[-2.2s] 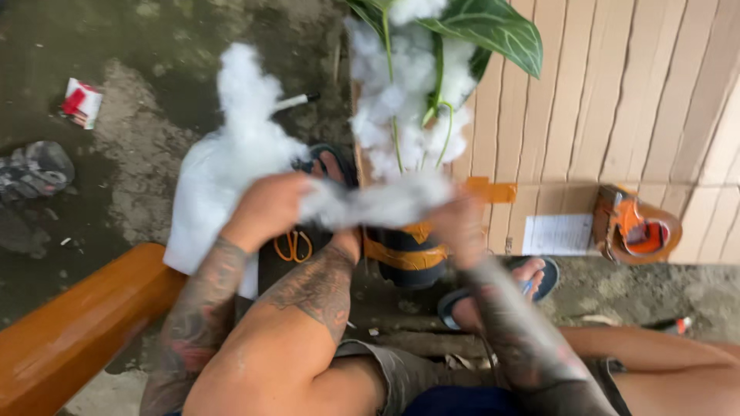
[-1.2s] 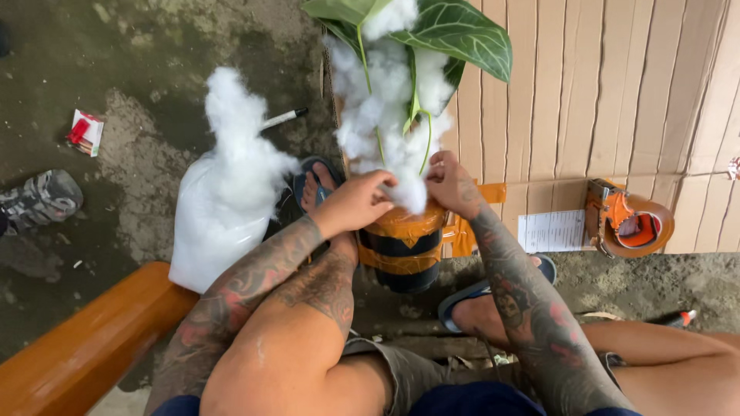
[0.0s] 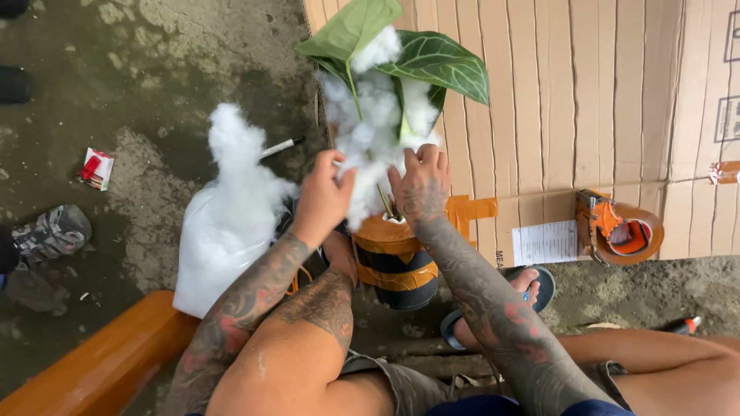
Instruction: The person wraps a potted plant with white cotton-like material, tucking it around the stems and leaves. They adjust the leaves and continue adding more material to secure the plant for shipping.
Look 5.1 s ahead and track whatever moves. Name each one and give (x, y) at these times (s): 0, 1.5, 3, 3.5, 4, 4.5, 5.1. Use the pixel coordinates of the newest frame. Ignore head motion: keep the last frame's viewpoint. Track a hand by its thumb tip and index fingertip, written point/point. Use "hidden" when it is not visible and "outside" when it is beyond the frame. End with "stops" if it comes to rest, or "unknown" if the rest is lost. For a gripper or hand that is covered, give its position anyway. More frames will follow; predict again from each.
tuft of white cotton stuffing: (370, 191) (416, 158) stops
left hand: (346, 169)/(336, 158) (303, 115)/(308, 137) (380, 106)/(381, 99) (433, 125)/(398, 101) (399, 119)/(386, 90) (401, 118)/(392, 105) (388, 98)/(384, 101)
right hand: (394, 168)/(405, 156) (411, 88)/(408, 74) (409, 98)/(412, 71) (409, 79)/(407, 65) (410, 96)/(413, 79) (495, 53)/(435, 71) (399, 115)/(410, 89)

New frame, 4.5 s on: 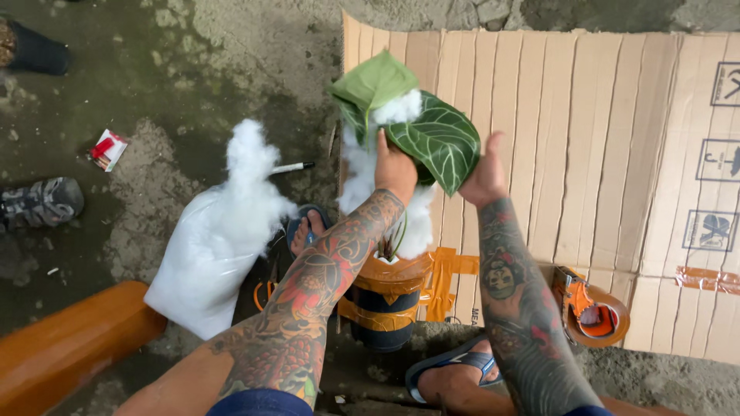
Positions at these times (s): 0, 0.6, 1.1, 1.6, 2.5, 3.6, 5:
potted plant with veined leaves in a taped black pot: (390, 210) (387, 216) (387, 218) (384, 219) (381, 224) (386, 221) (373, 223)
left hand: (406, 164)/(400, 150) (398, 144)/(394, 145) (399, 137)/(413, 107) (387, 142)/(405, 109) (400, 178)/(393, 142) (401, 119)/(391, 115) (385, 118)/(373, 130)
right hand: (501, 127)/(445, 130) (405, 161)/(419, 140) (404, 179)/(405, 149) (391, 178)/(380, 140) (433, 111)/(463, 62) (436, 160)/(456, 160) (392, 162)/(425, 136)

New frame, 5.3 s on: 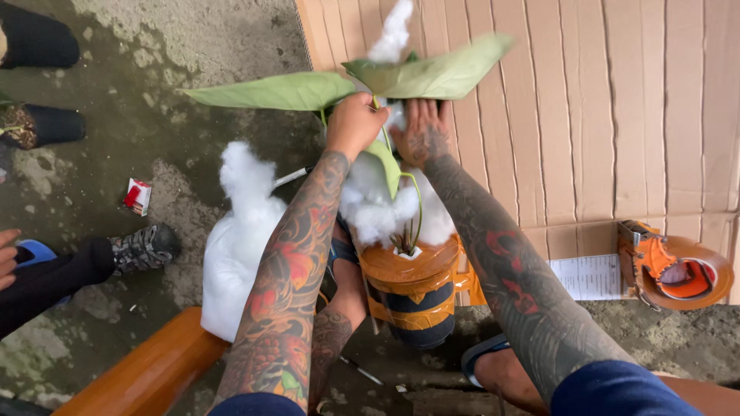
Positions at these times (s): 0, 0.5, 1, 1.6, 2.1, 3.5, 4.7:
left hand: (390, 107)/(377, 111) (405, 109)/(390, 104) (404, 106)/(393, 103) (394, 126)/(372, 116) (389, 109)/(380, 95) (392, 165)/(379, 138) (293, 167)/(341, 153)
right hand: (386, 129)/(410, 84) (422, 197)/(422, 182) (486, 27)/outside (446, 167)/(443, 119) (428, 123)/(414, 118) (386, 122)/(380, 106) (374, 133)/(380, 100)

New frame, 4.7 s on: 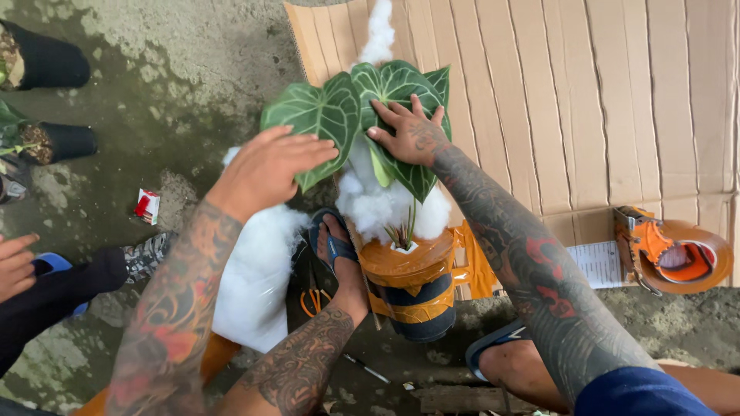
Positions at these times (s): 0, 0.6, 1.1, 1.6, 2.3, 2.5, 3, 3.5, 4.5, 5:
potted plant with veined leaves in a taped black pot: (398, 208) (402, 205) (401, 207) (399, 206) (408, 204) (410, 203) (416, 201) (413, 206) stops
left hand: (293, 170)/(338, 153) (399, 143)/(411, 113) (404, 88)/(415, 84) (343, 113)/(362, 95) (369, 129)/(356, 105) (352, 110)/(345, 99) (386, 109)/(361, 80) (399, 99)/(400, 91) (392, 141)/(402, 115) (398, 131)/(402, 110)
right hand: (371, 134)/(376, 102) (379, 153)/(375, 117) (368, 142)/(373, 114) (361, 127)/(373, 103) (390, 126)/(390, 104) (390, 119)/(400, 90) (396, 135)/(398, 98) (401, 139)/(398, 118) (405, 135)/(399, 110) (421, 144)/(412, 113)

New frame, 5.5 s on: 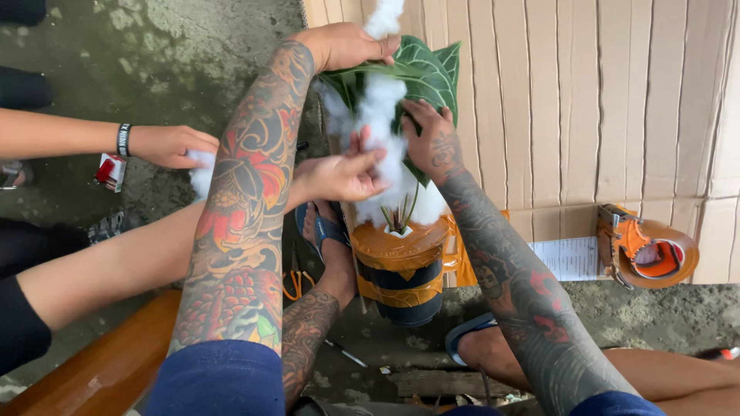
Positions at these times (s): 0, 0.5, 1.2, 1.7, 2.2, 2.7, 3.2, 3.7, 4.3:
potted plant with veined leaves in a taped black pot: (395, 191) (396, 191) (395, 188) (393, 189) (394, 189) (399, 186) (398, 174) (404, 173) (411, 174)
large creased cardboard sheet: (557, 121) (557, 121) (557, 121) (557, 121) (557, 121) (557, 121) (557, 121) (557, 121) (608, 125)
left hand: (408, 44)/(396, 66) (400, 92)/(385, 84) (389, 136)/(394, 113) (386, 145)/(395, 116) (401, 138)/(397, 118) (391, 114)/(395, 97) (349, 202)/(347, 201) (421, 255)/(368, 214) (446, 259)/(369, 232)
right hand: (408, 124)/(406, 98) (397, 138)/(397, 127) (430, 102)/(449, 83) (407, 91)/(423, 76) (436, 86)/(468, 74) (400, 97)/(424, 80) (395, 92)/(424, 67) (403, 86)/(419, 61) (444, 69)/(427, 48)

